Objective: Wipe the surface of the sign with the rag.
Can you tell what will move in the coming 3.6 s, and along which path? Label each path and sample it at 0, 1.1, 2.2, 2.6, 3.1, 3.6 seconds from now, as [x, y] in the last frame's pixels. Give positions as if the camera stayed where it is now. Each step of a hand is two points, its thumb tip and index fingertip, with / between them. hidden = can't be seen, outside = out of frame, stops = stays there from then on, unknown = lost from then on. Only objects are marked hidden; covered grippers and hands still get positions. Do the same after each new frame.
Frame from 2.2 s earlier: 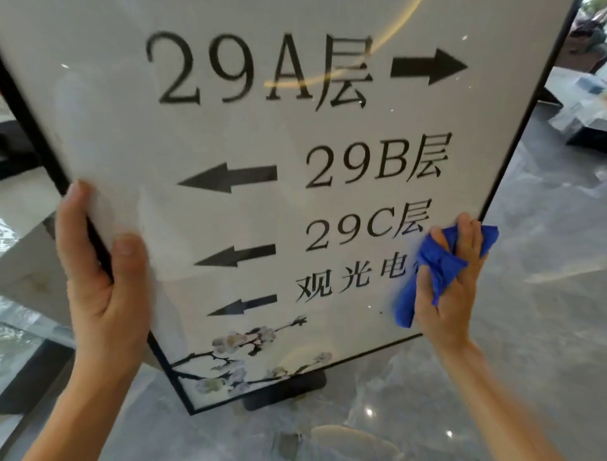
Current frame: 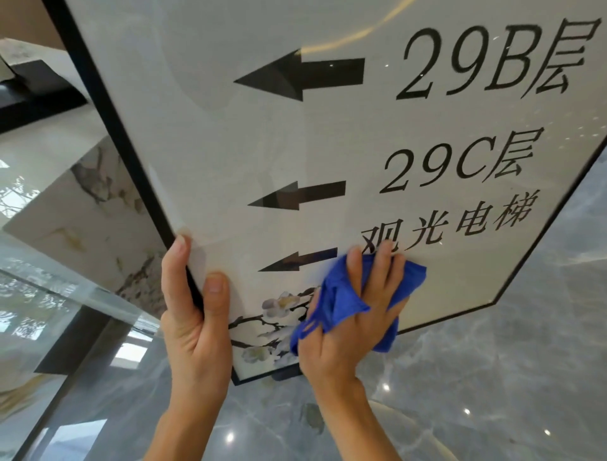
blue rag: [356, 298] [546, 153] outside outside outside outside
left hand: [218, 273]/[192, 235] [212, 258]/[190, 206] [137, 10]/outside [142, 12]/outside [140, 32]/outside [137, 37]/outside
right hand: [312, 273]/[358, 239] [536, 124]/[585, 72] unknown

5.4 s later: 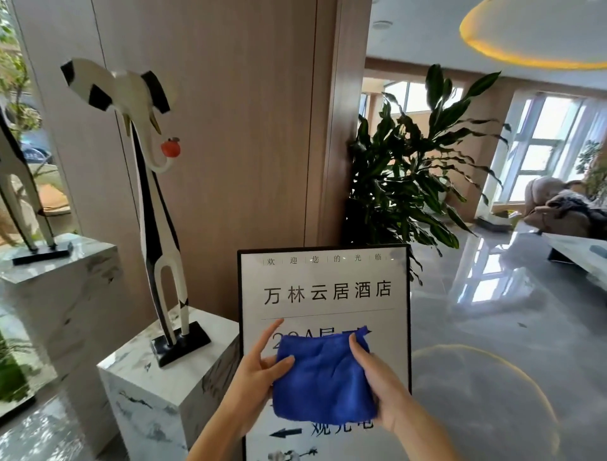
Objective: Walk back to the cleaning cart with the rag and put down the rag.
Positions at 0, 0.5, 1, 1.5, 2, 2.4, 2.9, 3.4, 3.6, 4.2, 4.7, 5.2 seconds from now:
blue rag: [324, 377] [333, 363] [328, 354] [336, 340] [368, 320] [400, 319] [409, 327] [489, 402] outside hidden hidden hidden
left hand: [294, 360]/[285, 322] [307, 350]/[310, 333] [297, 337]/[303, 322] [301, 310]/[305, 316] [326, 304]/[334, 302] [356, 296]/[363, 299] [365, 294]/[371, 299] [433, 344]/[444, 352] [491, 390]/[506, 404] unknown
right hand: [344, 336]/[333, 345] [355, 355]/[365, 316] [355, 353]/[348, 330] [365, 326]/[359, 321] [399, 304]/[395, 302] [433, 305]/[431, 307] [449, 318]/[444, 319] [560, 422]/[559, 437] outside unknown

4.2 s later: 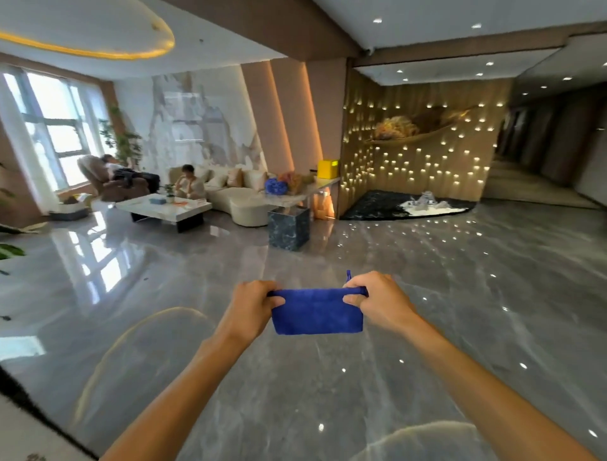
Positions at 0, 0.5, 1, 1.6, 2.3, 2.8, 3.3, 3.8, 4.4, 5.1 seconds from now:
blue rag: [317, 311] [471, 324] outside outside hidden hidden hidden hidden hidden hidden
left hand: [275, 298]/[279, 303] [425, 298]/[420, 304] [562, 340]/[560, 346] outside unknown
right hand: [346, 296]/[343, 300] [515, 327]/[509, 326] outside unknown

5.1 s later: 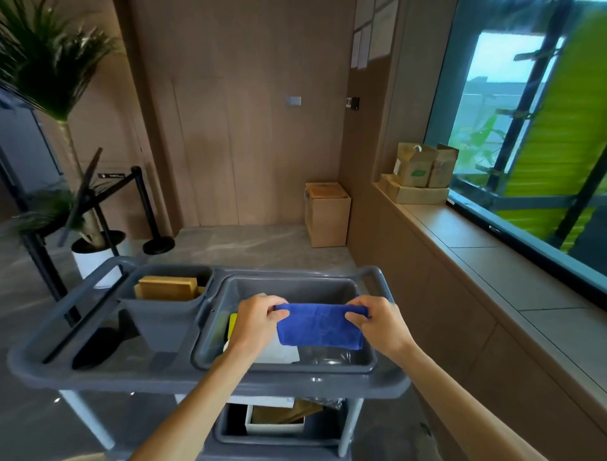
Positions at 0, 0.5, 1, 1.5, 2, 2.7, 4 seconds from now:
blue rag: [320, 325] [313, 290] [318, 291] [323, 296] [321, 316] [317, 331] [318, 332]
left hand: [282, 312]/[288, 307] [283, 279]/[288, 275] [291, 283]/[298, 276] [298, 296]/[305, 281] [299, 320]/[302, 305] [300, 335]/[295, 323] [308, 329]/[304, 324]
right hand: [351, 314]/[343, 314] [338, 281]/[331, 277] [336, 285]/[333, 276] [339, 296]/[336, 283] [336, 315]/[332, 302] [330, 332]/[330, 319] [323, 325]/[325, 320]

